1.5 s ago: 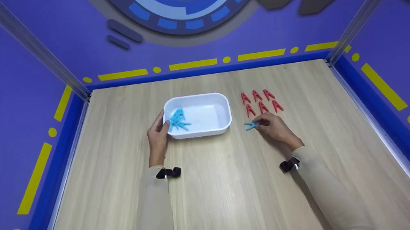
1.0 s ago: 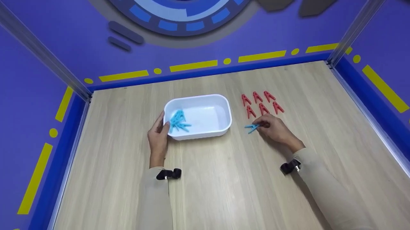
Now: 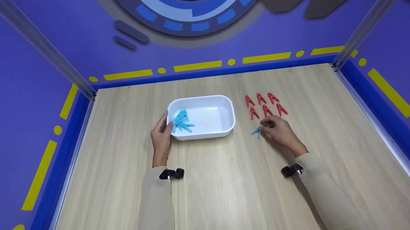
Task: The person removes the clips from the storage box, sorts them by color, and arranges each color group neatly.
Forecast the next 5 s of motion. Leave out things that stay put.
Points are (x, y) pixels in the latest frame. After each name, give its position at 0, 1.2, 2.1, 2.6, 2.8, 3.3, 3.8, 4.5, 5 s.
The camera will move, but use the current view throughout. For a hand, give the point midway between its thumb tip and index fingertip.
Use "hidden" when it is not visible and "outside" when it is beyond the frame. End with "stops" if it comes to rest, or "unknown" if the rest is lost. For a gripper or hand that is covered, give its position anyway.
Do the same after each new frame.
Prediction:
right hand: (263, 128) (261, 128) (261, 126) (260, 125) (261, 125) (258, 118) (231, 114) (200, 121) (193, 126)

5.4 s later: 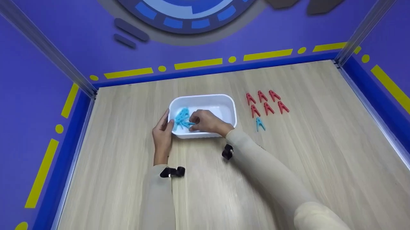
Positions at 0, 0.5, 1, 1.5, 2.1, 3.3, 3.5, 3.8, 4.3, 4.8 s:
light blue clip: (188, 125) (189, 124) (192, 122) (199, 118) (209, 111) (255, 109) (261, 111) (266, 115) (273, 119) (273, 120)
right hand: (192, 129) (193, 128) (198, 125) (204, 121) (215, 115) (260, 115) (266, 117) (271, 121) (278, 125) (278, 126)

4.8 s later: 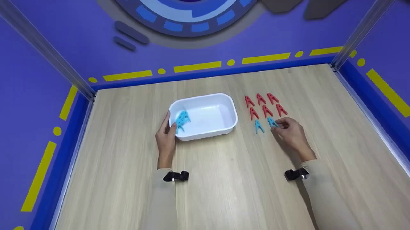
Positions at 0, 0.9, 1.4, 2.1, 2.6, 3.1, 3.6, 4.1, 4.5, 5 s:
right hand: (277, 128) (277, 126) (262, 116) (227, 119) (207, 121) (193, 121) (191, 120) (189, 122) (190, 124) (192, 126)

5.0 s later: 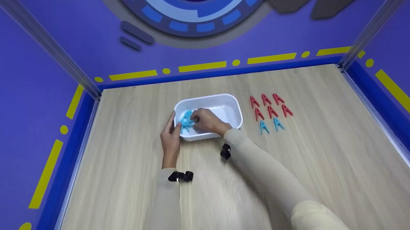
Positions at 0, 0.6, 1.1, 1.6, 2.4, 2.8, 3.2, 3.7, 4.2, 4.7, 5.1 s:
light blue clip: (188, 118) (190, 114) (200, 111) (214, 113) (238, 110) (246, 108) (262, 109) (280, 109) (287, 112) (290, 116) (292, 119)
right hand: (196, 126) (196, 118) (207, 117) (221, 119) (243, 116) (251, 115) (267, 115) (284, 116) (291, 119) (295, 123) (297, 125)

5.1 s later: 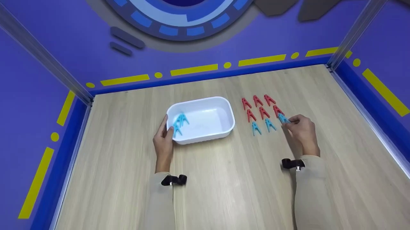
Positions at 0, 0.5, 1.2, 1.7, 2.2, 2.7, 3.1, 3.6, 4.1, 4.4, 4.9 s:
right hand: (289, 126) (289, 127) (289, 125) (279, 114) (252, 113) (219, 121) (203, 124) (192, 122) stops

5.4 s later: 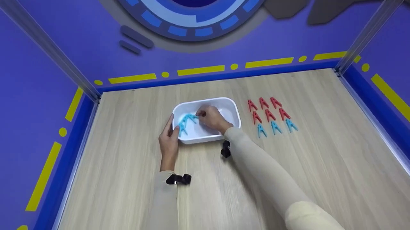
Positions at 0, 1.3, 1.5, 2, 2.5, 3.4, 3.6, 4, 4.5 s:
light blue clip: (192, 118) (204, 112) (211, 113) (228, 114) (244, 114) (261, 124) (262, 127) (266, 135) (268, 140)
right hand: (201, 120) (209, 116) (216, 118) (234, 121) (249, 121) (266, 131) (267, 133) (272, 141) (273, 147)

